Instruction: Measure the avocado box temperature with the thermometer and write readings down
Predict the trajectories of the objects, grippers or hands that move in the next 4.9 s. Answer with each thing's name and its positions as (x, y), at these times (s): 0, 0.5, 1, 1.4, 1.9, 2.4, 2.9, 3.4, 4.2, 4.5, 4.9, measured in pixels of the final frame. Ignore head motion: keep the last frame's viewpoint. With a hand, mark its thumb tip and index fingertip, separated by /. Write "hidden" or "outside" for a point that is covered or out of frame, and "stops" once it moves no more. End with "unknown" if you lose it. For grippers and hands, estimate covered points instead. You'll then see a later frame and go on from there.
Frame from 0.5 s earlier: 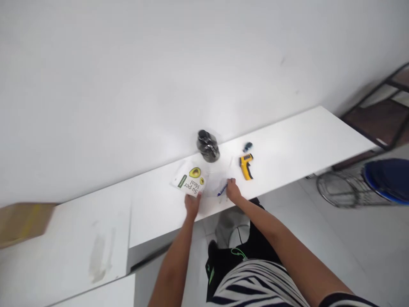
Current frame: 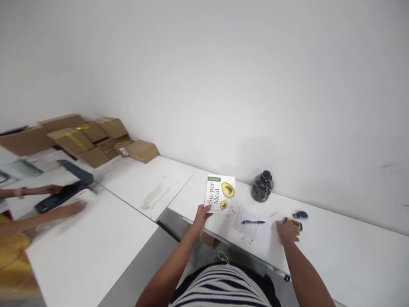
white avocado Super Meal box: (220, 194) (225, 184) (240, 217) (236, 265) (226, 236) (227, 194) (240, 191) stops
yellow infrared thermometer: (292, 224) (292, 227) (263, 269) outside outside (291, 225) stops
blue pen: (253, 222) (253, 222) (253, 222) (253, 222) (253, 222) (253, 222) (253, 222) (278, 232) (272, 232) stops
left hand: (211, 203)/(209, 205) (213, 195)/(215, 193) (238, 248)/(224, 233) outside/(215, 284) (223, 264)/(206, 249) (228, 203)/(217, 201) (239, 201)/(229, 195) (237, 206)/(227, 195) (240, 209)/(228, 193) stops
right hand: (279, 220)/(286, 222) (289, 218)/(292, 222) (263, 279)/(252, 259) outside outside/(252, 290) (288, 231)/(295, 227) (275, 219)/(274, 211) (268, 220)/(266, 223) (260, 224)/(260, 231) stops

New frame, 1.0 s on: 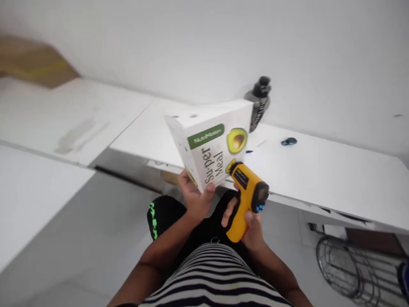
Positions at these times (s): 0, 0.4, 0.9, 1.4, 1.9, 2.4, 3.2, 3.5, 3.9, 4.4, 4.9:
white avocado Super Meal box: (211, 145) (207, 203) (190, 171) (194, 132) (213, 129) (210, 131) stops
yellow infrared thermometer: (246, 198) (248, 296) (246, 251) (268, 157) stops
blue pen: (249, 152) (249, 152) (249, 152) (249, 152) (249, 152) (258, 163) (250, 164) stops
left hand: (210, 183)/(190, 172) (209, 258)/(181, 231) (189, 207)/(163, 195) (197, 144)/(183, 144) (212, 142)/(199, 137) (211, 149)/(197, 139) (214, 152)/(198, 136) stops
right hand: (248, 208)/(230, 192) (258, 300)/(231, 258) (250, 249)/(231, 223) (265, 163)/(272, 158) (252, 155)/(252, 148) (247, 154)/(244, 159) (237, 161)/(238, 169) (238, 161)/(238, 168) (238, 162)/(239, 169) (239, 161)/(241, 168) (239, 162)/(243, 169)

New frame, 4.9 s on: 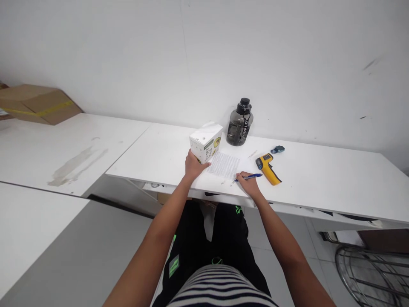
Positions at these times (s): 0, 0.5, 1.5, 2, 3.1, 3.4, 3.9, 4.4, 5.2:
white avocado Super Meal box: (206, 142) (205, 143) (205, 143) (203, 144) (205, 195) (202, 177) (212, 187) (211, 192) (204, 158)
yellow infrared thermometer: (267, 168) (267, 168) (267, 168) (270, 168) (305, 253) (250, 235) (249, 231) (248, 234) (263, 168)
blue pen: (249, 177) (240, 177) (241, 180) (234, 178) stops
sheet of paper with writing: (228, 168) (228, 168) (220, 177) (221, 174) stops
left hand: (210, 163)/(194, 148) (208, 162)/(195, 151) (207, 161)/(194, 152) (205, 157)/(193, 154) (187, 229)/(178, 195) (196, 215)/(179, 186) (199, 222)/(183, 187) (196, 224)/(181, 188) (200, 171)/(189, 161)
right hand: (237, 174)/(242, 181) (236, 171)/(236, 166) (241, 174)/(238, 164) (256, 170)/(258, 160) (296, 285)/(277, 251) (234, 264)/(235, 240) (247, 251)/(242, 232) (247, 251)/(239, 222) (263, 173)/(266, 166)

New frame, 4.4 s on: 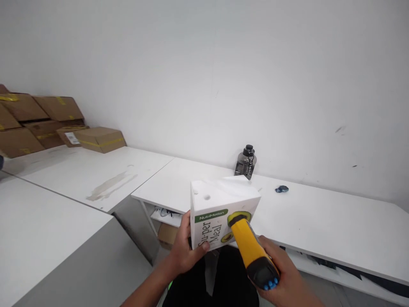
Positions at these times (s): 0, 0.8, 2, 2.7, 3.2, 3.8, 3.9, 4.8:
white avocado Super Meal box: (222, 214) (216, 188) (221, 184) (219, 183) stops
yellow infrared thermometer: (251, 251) (269, 204) stops
blue pen: (241, 208) (241, 208) (237, 200) (250, 199) (242, 203) (246, 189) stops
left hand: (208, 240)/(198, 209) (212, 199)/(203, 190) (220, 202)/(209, 191) (218, 199)/(207, 189) stops
right hand: (251, 273)/(244, 243) (269, 210)/(272, 202) (252, 212)/(239, 202) (245, 197)/(245, 196) (238, 206)/(238, 201) (240, 185)/(240, 194) stops

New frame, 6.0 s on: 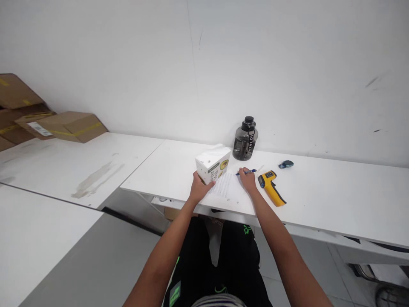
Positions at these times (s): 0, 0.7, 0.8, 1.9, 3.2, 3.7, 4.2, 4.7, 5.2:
white avocado Super Meal box: (213, 165) (213, 164) (213, 164) (213, 164) (212, 198) (211, 204) (205, 195) (195, 187) (211, 171)
yellow infrared thermometer: (270, 187) (270, 187) (270, 187) (270, 187) (248, 247) (242, 243) (262, 222) (262, 192) (269, 186)
blue pen: (246, 172) (246, 173) (245, 173) (228, 182) stops
left hand: (214, 182)/(202, 173) (214, 182)/(201, 173) (214, 182)/(201, 173) (215, 181)/(201, 171) (197, 223)/(191, 198) (198, 226)/(192, 201) (198, 211)/(189, 200) (193, 198)/(183, 194) (212, 186)/(198, 178)
right hand: (240, 169)/(241, 175) (241, 168)/(241, 175) (240, 169)/(241, 175) (249, 181)/(248, 170) (258, 283)/(246, 224) (252, 275)/(242, 226) (251, 232)/(255, 205) (261, 200)/(267, 191) (233, 172)/(232, 169)

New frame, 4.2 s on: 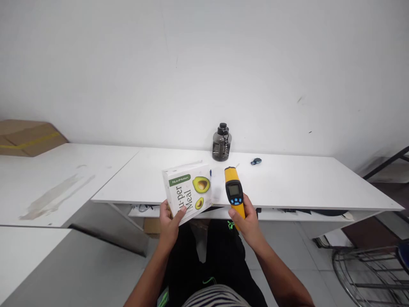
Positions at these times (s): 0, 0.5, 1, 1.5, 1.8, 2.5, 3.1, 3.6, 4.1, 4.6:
white avocado Super Meal box: (189, 191) (179, 186) (193, 172) stops
yellow infrared thermometer: (235, 195) (239, 185) (244, 179) stops
blue pen: (210, 174) (210, 174) (209, 179) (216, 167) (223, 168) (224, 171) (224, 171) stops
left hand: (183, 205)/(173, 199) (178, 196)/(167, 195) (195, 186)/(181, 180) stops
right hand: (228, 207)/(231, 190) (239, 192)/(243, 185) (214, 171)/(212, 170) (222, 166)/(223, 162) (221, 170)/(221, 171) (218, 173)/(217, 177) (218, 173)/(218, 178) (218, 173)/(218, 177) (219, 173)/(218, 177) (222, 171)/(222, 174)

